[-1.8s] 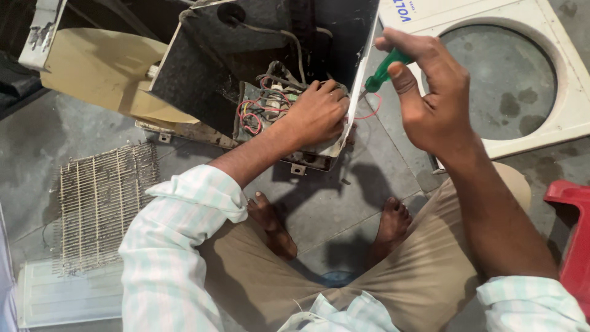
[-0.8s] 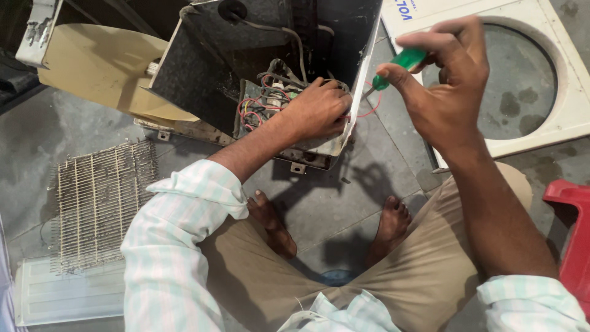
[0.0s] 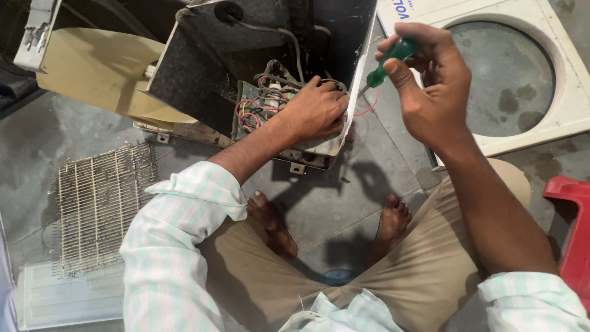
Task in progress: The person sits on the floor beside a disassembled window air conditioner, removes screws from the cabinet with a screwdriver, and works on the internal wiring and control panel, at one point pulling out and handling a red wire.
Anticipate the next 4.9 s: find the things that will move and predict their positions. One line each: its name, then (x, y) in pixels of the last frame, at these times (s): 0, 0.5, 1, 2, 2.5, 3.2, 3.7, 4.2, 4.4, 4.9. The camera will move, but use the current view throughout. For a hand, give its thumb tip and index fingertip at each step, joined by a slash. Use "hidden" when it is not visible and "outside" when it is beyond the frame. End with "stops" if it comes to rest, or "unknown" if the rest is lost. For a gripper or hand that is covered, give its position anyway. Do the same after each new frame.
green-handled screwdriver: (380, 74) (475, 23) (368, 118) (369, 190) (383, 174) (386, 130) (354, 125) (428, 98) (458, 117) (339, 110)
long red wire: (372, 105) (372, 105) (372, 105) (372, 105) (372, 105) (372, 105) (367, 93) (335, 127) stops
left hand: (344, 121)/(336, 106) (345, 125)/(329, 116) (334, 124)/(331, 119) (354, 225)/(350, 239) (299, 297)/(314, 308) outside/(296, 325) (310, 171)/(314, 170) (308, 145)/(311, 94) (309, 150)/(311, 96) (314, 140)/(312, 96)
right hand: (384, 65)/(402, 29) (438, 28)/(450, 17) (349, 127)/(358, 113) (355, 213)/(353, 202) (364, 202)/(362, 187) (370, 141)/(371, 131) (339, 133)/(341, 123) (411, 68)/(407, 84) (537, 39)/(531, 81) (375, 80)/(358, 98)

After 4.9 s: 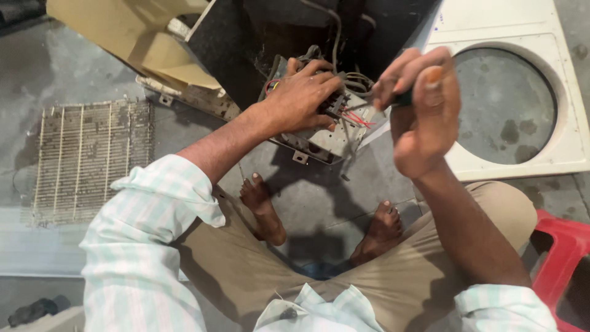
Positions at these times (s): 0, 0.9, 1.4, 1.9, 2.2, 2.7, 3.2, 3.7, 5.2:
green-handled screwdriver: (387, 100) (395, 97) (395, 97) (393, 97) (393, 97) (393, 98) (392, 99) (391, 99) (368, 105)
right hand: (439, 75)/(407, 92) (448, 73)/(418, 87) stops

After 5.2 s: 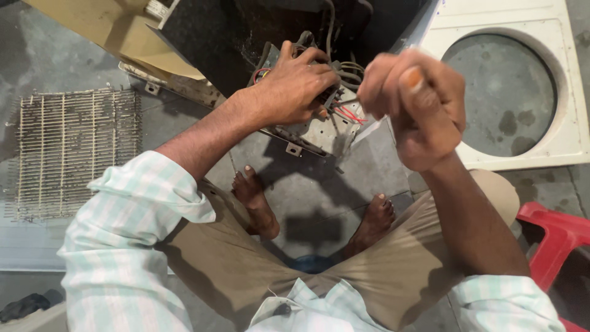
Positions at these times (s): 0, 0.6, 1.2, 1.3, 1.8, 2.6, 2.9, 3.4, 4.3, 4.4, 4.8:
green-handled screwdriver: (361, 100) (364, 90) (379, 82) (376, 93) (385, 98) (354, 105) (375, 102) (406, 90) (399, 83) (398, 83) (389, 97)
left hand: (319, 115)/(332, 84) (318, 115)/(331, 82) (319, 119)/(332, 85) (319, 117)/(332, 85) (316, 112)/(331, 78) (311, 110)/(329, 82) (311, 112)/(328, 83) (321, 113)/(346, 85) (334, 101)/(343, 94) (334, 101)/(343, 94) (327, 109)/(339, 92)
right hand: (425, 84)/(403, 111) (361, 87)/(377, 65) (380, 86)/(390, 59) (376, 102)/(379, 73) (388, 111)/(389, 86) (366, 135)/(360, 105) (366, 121)/(363, 91) (397, 104)/(406, 79) (386, 91)/(396, 67) (385, 92)/(395, 66) (387, 106)/(375, 79)

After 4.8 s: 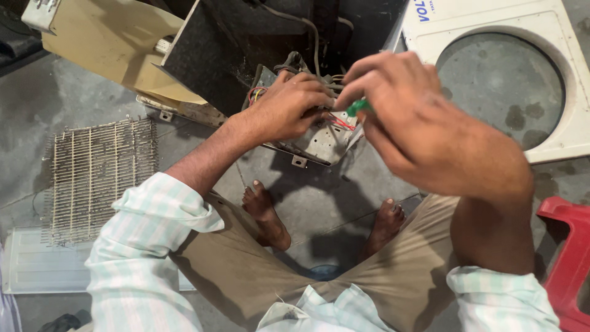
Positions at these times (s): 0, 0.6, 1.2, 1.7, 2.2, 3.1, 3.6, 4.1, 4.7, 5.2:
green-handled screwdriver: (357, 108) (360, 98) (358, 76) (360, 68) (356, 72) (359, 80) (363, 70) (360, 72) (344, 77) (327, 36)
long red wire: (342, 124) (342, 124) (342, 124) (342, 124) (342, 124) (342, 124) (342, 124) (342, 124) (342, 124) (377, 97)
left hand: (320, 121)/(330, 105) (318, 125)/(330, 102) (332, 106)/(341, 96) (339, 96)/(348, 83) (347, 97)/(348, 86) (342, 98)/(344, 88) (344, 97)/(344, 75) (346, 91)/(345, 82) (339, 99)/(336, 83) (320, 62)/(314, 58)
right hand: (357, 115)/(343, 94) (414, 57)/(415, 93) (332, 81)/(358, 34) (366, 56)/(379, 35) (371, 56)/(378, 40) (351, 75)/(382, 48) (367, 66)/(387, 38) (354, 71)/(390, 44) (396, 78)/(390, 63) (355, 129)/(353, 120)

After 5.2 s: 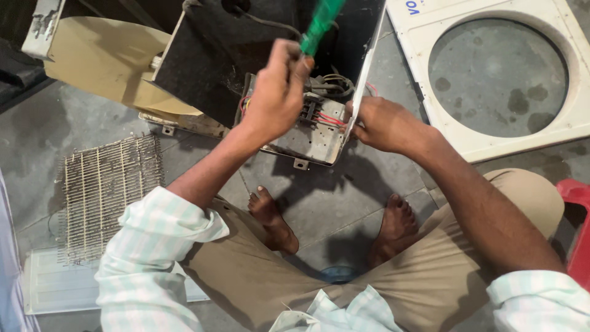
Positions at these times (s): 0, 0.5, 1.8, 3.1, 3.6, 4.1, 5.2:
green-handled screwdriver: (313, 37) (330, 71) (319, 60) (331, 199) stops
long red wire: (371, 92) (389, 102) (501, 86) (375, 159) (334, 168) (327, 192) (304, 205)
left hand: (310, 63)/(304, 60) (318, 89)/(312, 81) (314, 82)/(307, 77) (332, 162)/(339, 144) (315, 122)/(328, 103) (346, 154)/(354, 140) (340, 152)/(348, 161)
right hand: (353, 127)/(350, 118) (403, 137)/(400, 137) (586, 102)/(560, 101) (349, 156)/(340, 162) (369, 154)/(362, 151) (361, 157)/(353, 158) (358, 155)/(359, 144)

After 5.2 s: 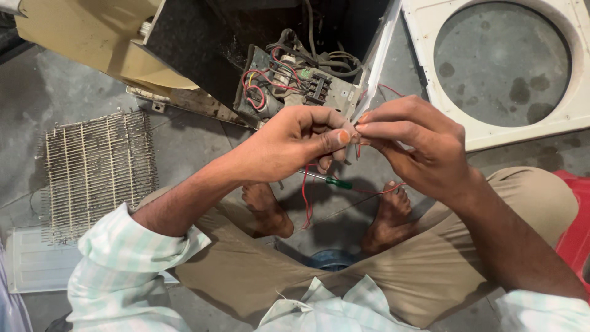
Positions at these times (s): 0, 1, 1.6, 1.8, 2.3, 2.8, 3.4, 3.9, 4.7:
long red wire: (308, 189) (343, 161) (306, 204) (299, 196) (297, 204) (439, 102) (439, 102) (467, 163) (437, 142)
left hand: (344, 135)/(351, 145) (338, 155)/(339, 134) (339, 142)/(341, 132) (343, 138)/(335, 127) (346, 155)/(346, 143) (361, 158)/(368, 140) (372, 169)/(385, 162) (358, 186)/(376, 175) (372, 161)/(376, 159)
right hand: (363, 140)/(365, 127) (350, 160)/(356, 147) (370, 135)/(362, 151) (360, 139)/(361, 145) (356, 147)/(366, 154) (514, 70)/(481, 88) (399, 186)/(431, 138) (537, 48)/(560, 38) (495, 88)/(537, 65)

